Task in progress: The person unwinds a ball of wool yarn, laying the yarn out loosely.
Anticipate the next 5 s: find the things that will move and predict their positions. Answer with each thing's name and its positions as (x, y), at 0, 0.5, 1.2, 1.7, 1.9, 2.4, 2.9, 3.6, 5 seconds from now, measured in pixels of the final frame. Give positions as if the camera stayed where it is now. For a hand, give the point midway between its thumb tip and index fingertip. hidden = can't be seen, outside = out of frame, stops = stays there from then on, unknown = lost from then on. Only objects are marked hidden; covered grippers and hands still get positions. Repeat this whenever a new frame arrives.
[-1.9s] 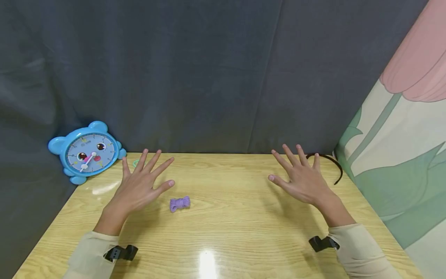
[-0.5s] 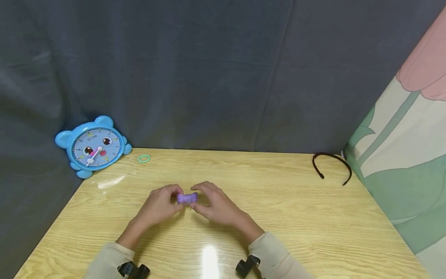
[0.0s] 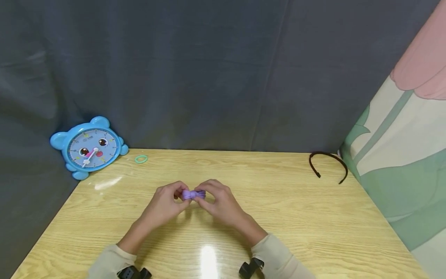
purple yarn bundle: (193, 195) (203, 196) (194, 190) (191, 183) (191, 185) (186, 182) (183, 178) (176, 171) (162, 168)
left hand: (195, 198) (203, 199) (194, 195) (190, 188) (190, 190) (186, 187) (182, 181) (176, 173) (161, 169)
right hand: (199, 196) (214, 191) (240, 178) (263, 179) (271, 176) (279, 171) (289, 167) (303, 164) (340, 161)

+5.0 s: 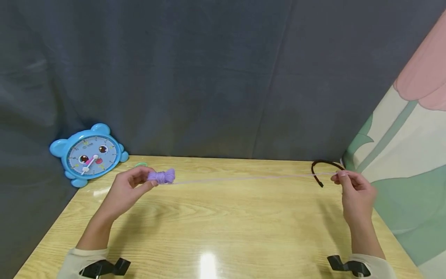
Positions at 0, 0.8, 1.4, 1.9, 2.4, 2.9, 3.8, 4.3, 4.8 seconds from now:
purple yarn bundle: (162, 177) (179, 192) (182, 194) (184, 195) (184, 195) (184, 196) (185, 194) (188, 195) (184, 193)
left hand: (161, 178) (179, 193) (183, 195) (183, 196) (184, 195) (184, 196) (186, 196) (188, 197) (184, 194)
right hand: (344, 172) (325, 198) (269, 182) (233, 185) (206, 194) (207, 194) (249, 191) (273, 185) (286, 179)

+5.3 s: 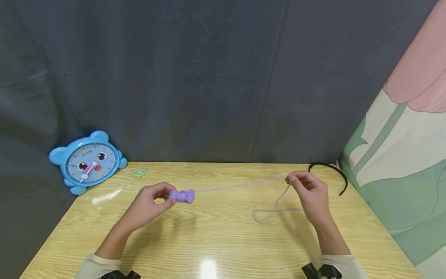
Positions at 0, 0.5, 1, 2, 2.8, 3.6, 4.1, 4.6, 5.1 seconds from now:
purple yarn bundle: (182, 196) (180, 195) (179, 196) (176, 194) (172, 192) (165, 187) (171, 191) stops
left hand: (182, 198) (180, 197) (180, 198) (176, 195) (172, 194) (165, 189) (171, 193) (174, 194) (175, 195)
right hand: (294, 178) (305, 181) (312, 181) (330, 178) (353, 174) (361, 175) (348, 175) (308, 176) (256, 185)

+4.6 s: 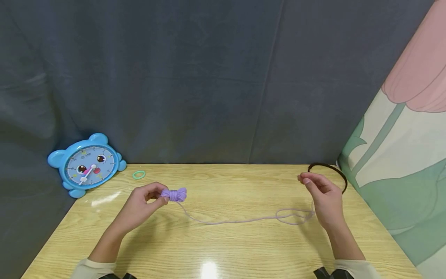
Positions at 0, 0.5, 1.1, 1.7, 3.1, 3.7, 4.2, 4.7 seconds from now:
right hand: (308, 177) (256, 187) (210, 202) (188, 219) (231, 192) (244, 192) (254, 191) (267, 187)

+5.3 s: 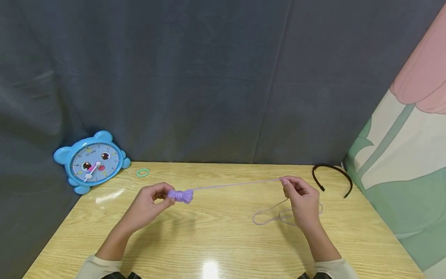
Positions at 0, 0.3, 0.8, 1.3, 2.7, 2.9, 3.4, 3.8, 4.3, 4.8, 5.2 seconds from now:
purple yarn bundle: (180, 196) (179, 195) (178, 195) (176, 193) (172, 191) (170, 190) (165, 186) (171, 189) (176, 193) stops
left hand: (180, 198) (179, 198) (179, 197) (177, 196) (172, 193) (171, 193) (166, 188) (171, 192) (177, 196) stops
right hand: (288, 181) (294, 179) (306, 175) (318, 171) (348, 172) (350, 172) (351, 175) (345, 176) (320, 175) (269, 183) (238, 194)

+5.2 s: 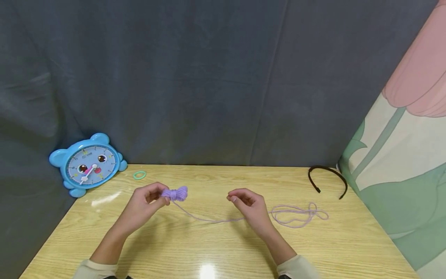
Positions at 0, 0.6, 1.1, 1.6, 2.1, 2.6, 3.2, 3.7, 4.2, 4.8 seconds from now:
right hand: (235, 196) (192, 212) (197, 218) (214, 204) (234, 191) (246, 191) (262, 182) (270, 179) (281, 174) (292, 171)

